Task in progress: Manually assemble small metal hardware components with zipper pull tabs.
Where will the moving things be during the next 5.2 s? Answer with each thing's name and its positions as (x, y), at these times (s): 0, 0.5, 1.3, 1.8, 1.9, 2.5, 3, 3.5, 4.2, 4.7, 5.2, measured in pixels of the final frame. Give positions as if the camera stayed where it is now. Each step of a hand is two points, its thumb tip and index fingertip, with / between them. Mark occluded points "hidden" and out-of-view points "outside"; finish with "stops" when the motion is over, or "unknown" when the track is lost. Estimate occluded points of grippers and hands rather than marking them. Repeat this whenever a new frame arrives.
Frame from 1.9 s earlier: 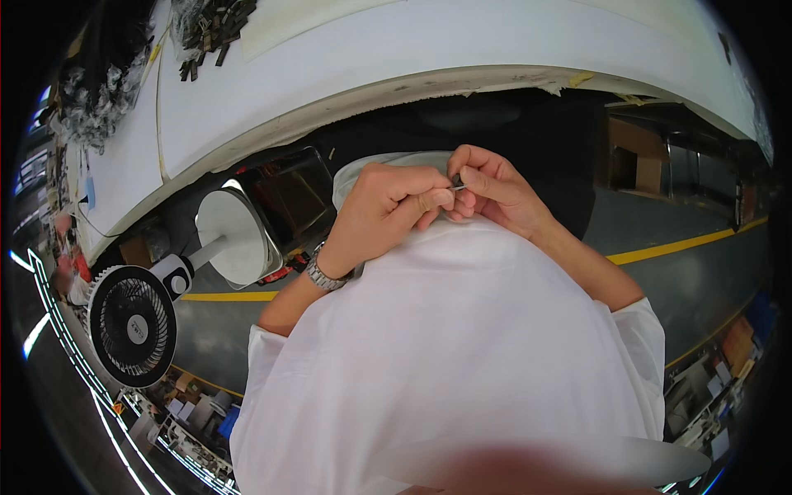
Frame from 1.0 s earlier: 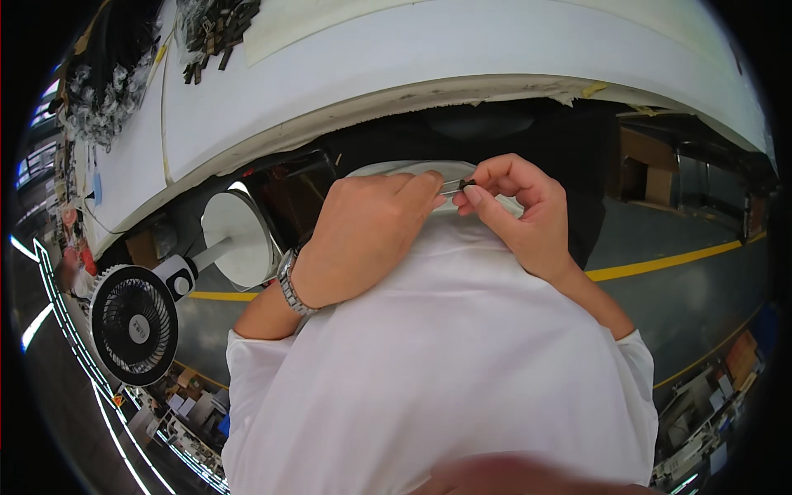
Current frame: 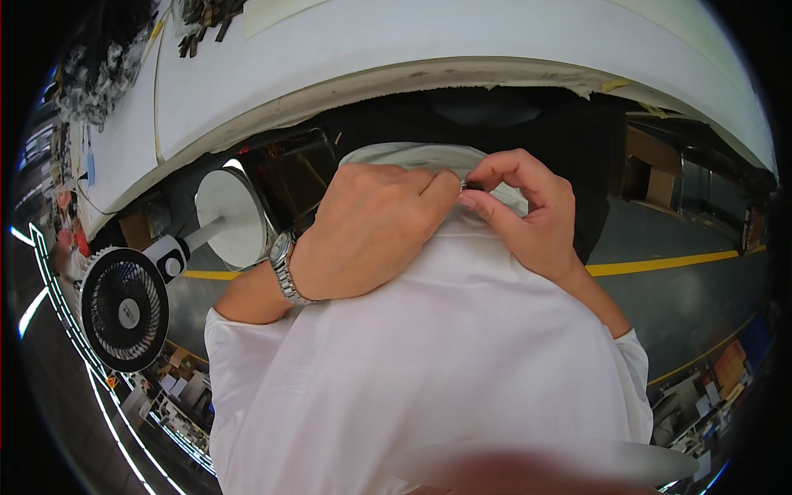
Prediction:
small metal thread snips: (460, 186) (463, 225) (458, 192) (458, 192) (452, 189) (454, 185) (461, 183) (459, 172) (461, 162) (467, 175) (466, 175)
small dark pull tab loop: (473, 186) (475, 219) (470, 193) (479, 189) (478, 186) (473, 181) (481, 177) (483, 164) (477, 162) (491, 176) (490, 168)
left hand: (425, 203)/(443, 190) (446, 228)/(434, 241) (452, 192)/(446, 212) (457, 195)/(455, 225) (452, 198)/(453, 207) (440, 199)/(446, 181) (450, 198)/(452, 189) (450, 180)/(448, 175) (441, 177)/(439, 173) (457, 193)/(447, 180) (453, 194)/(444, 181)
right hand: (470, 195)/(480, 177) (475, 220)/(466, 212) (473, 209)/(464, 182) (478, 199)/(483, 181) (474, 199)/(483, 185) (482, 191)/(481, 180) (488, 188)/(486, 177) (485, 178)/(488, 164) (481, 171)/(483, 167) (507, 165)/(496, 170) (507, 162)/(491, 162)

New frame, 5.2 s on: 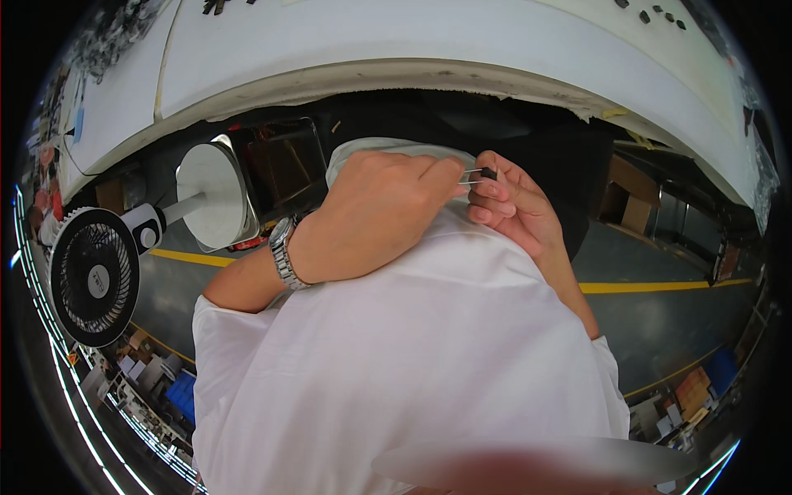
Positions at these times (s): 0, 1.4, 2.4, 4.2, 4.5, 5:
small metal thread snips: (467, 177) (468, 177) (448, 185) (463, 186) (471, 190) (450, 175)
small dark pull tab loop: (489, 173) (482, 172) (464, 184) (473, 187) (481, 190) (479, 178)
left hand: (452, 194)/(445, 180) (449, 187)/(454, 166) (437, 188)/(432, 193) (464, 180)/(450, 212) (468, 188)/(460, 210) (441, 181)/(443, 181)
right hand: (506, 170)/(491, 169) (486, 185)/(492, 173) (477, 193)/(472, 181) (483, 190)/(468, 175) (486, 193)/(481, 179) (487, 183)/(484, 172)

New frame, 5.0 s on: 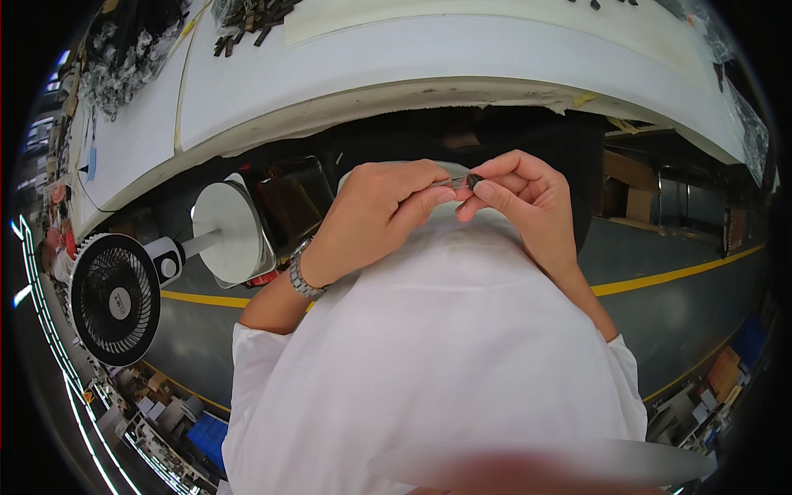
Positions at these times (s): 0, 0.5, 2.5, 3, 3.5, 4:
small metal thread snips: (448, 183) (453, 180) (454, 186) (456, 186) (459, 184) (459, 212)
small dark pull tab loop: (474, 181) (479, 170) (471, 179) (474, 178) (468, 179) (473, 208)
left hand: (440, 189)/(443, 190) (450, 186)/(449, 184) (445, 193)/(442, 192) (444, 199)/(444, 192) (432, 201)/(444, 188) (450, 206)/(446, 215)
right hand: (481, 184)/(478, 175) (488, 173)/(479, 172) (478, 192)/(471, 179) (478, 193)/(478, 183) (473, 196)/(480, 189) (480, 206)/(474, 198)

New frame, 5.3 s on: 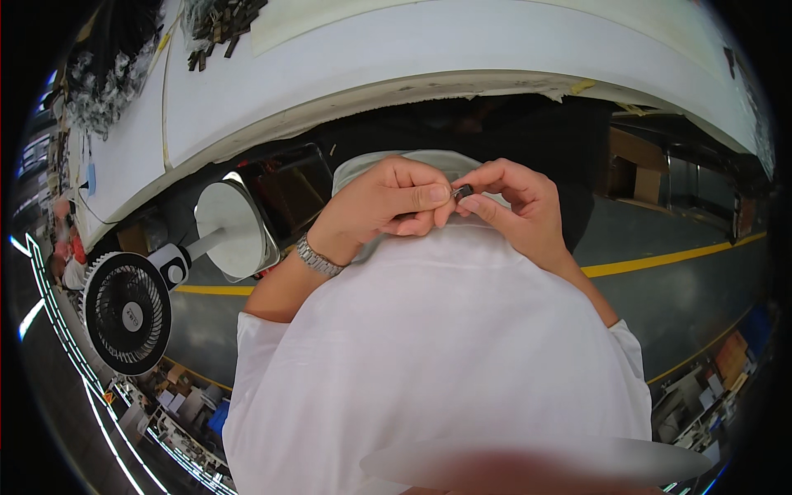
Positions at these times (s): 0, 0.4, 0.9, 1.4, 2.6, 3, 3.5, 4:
small metal thread snips: (450, 193) (447, 189) (452, 175) (476, 160) (414, 138) (445, 152) stops
small dark pull tab loop: (463, 192) (461, 182) (467, 172) outside outside stops
small dark pull tab loop: hidden hidden hidden hidden (438, 58) (469, 171) (465, 176) (461, 160)
left hand: (449, 185)/(436, 221) (448, 190)/(436, 217) (451, 181)/(446, 183) (469, 167)/(470, 170) (421, 146)/(434, 147) (461, 159)/(462, 167) (461, 172)/(466, 176) (456, 167)/(445, 163)
right hand: (468, 203)/(458, 184) (462, 195)/(456, 168) (469, 187)/(460, 167) outside (457, 65)/(424, 51) (475, 176)/(470, 167) (477, 170)/(468, 165) (467, 152)/(471, 151)

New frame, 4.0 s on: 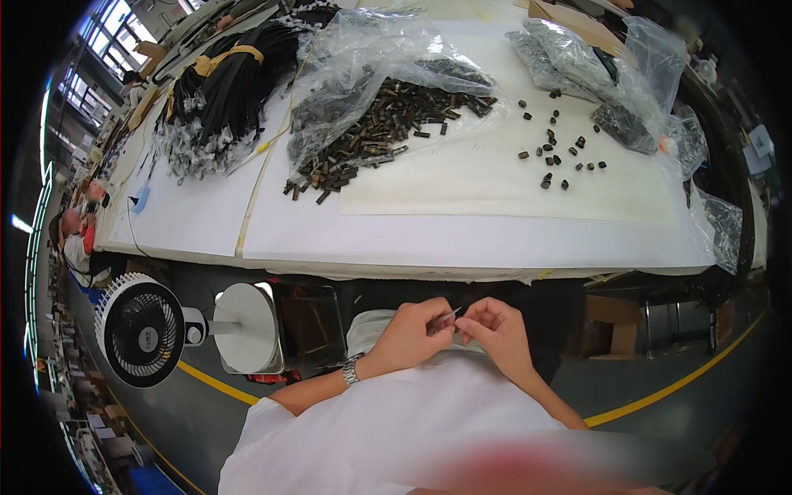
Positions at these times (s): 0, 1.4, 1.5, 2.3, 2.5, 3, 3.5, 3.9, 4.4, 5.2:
small metal thread snips: (444, 318) (440, 320) (442, 322) (428, 330) (425, 335) (427, 335) (437, 336) (418, 296) (402, 304) (405, 317)
small dark pull tab loop: (457, 325) (452, 322) (452, 322) (450, 339) (447, 345) (450, 341) (450, 342) (445, 296) (439, 305) (444, 323)
left hand: (452, 330)/(445, 326) (445, 322)/(445, 317) (444, 321)/(445, 315) (443, 338)/(444, 334) (443, 345)/(443, 343) (447, 343)/(443, 343) (448, 347)/(441, 341) (441, 298)/(440, 299) (434, 311)/(437, 300) (439, 323)/(439, 320)
right hand: (462, 320)/(465, 320) (459, 320)/(450, 321) (458, 316)/(448, 320) (458, 336)/(454, 336) (451, 347)/(448, 346) (452, 342)/(454, 342) (452, 345)/(455, 344) (448, 302)/(451, 293) (443, 313)/(443, 300) (450, 324)/(447, 322)

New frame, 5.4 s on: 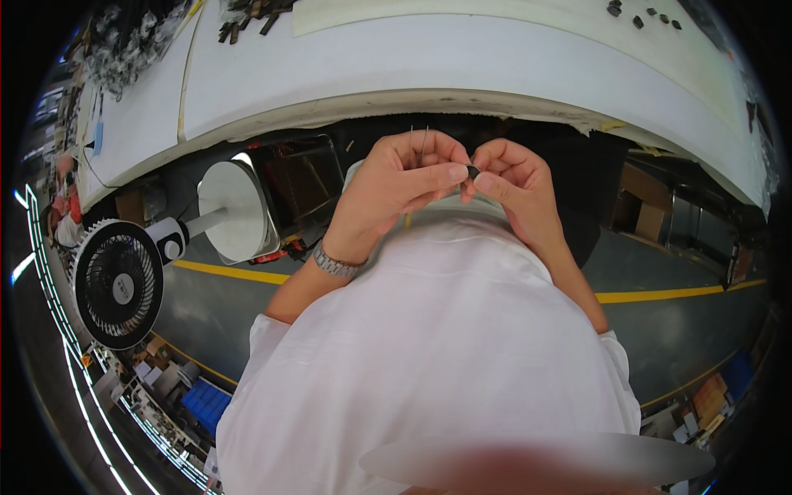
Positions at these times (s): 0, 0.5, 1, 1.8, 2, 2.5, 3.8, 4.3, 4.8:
small metal thread snips: (416, 163) (465, 171) (466, 174) (468, 174) (460, 203) (462, 216) (464, 191) (456, 208) (462, 235)
small dark pull tab loop: (473, 172) (485, 163) (473, 175) (474, 171) (474, 200) (481, 212) (475, 192) (466, 211) (480, 235)
left hand: (465, 172)/(469, 169) (450, 187)/(467, 155) (455, 188)/(468, 159) (426, 185)/(454, 168) (437, 199)/(442, 197) (454, 220)/(455, 238) (434, 200)/(447, 189) (419, 210)/(436, 201) (452, 239)/(451, 257)
right hand: (477, 178)/(476, 168) (489, 170)/(491, 161) (476, 186)/(483, 175) (480, 181)/(481, 166) (483, 204)/(475, 189) (496, 202)/(475, 202) (482, 200)/(483, 186) (474, 215)/(479, 202) (486, 228)/(473, 230)

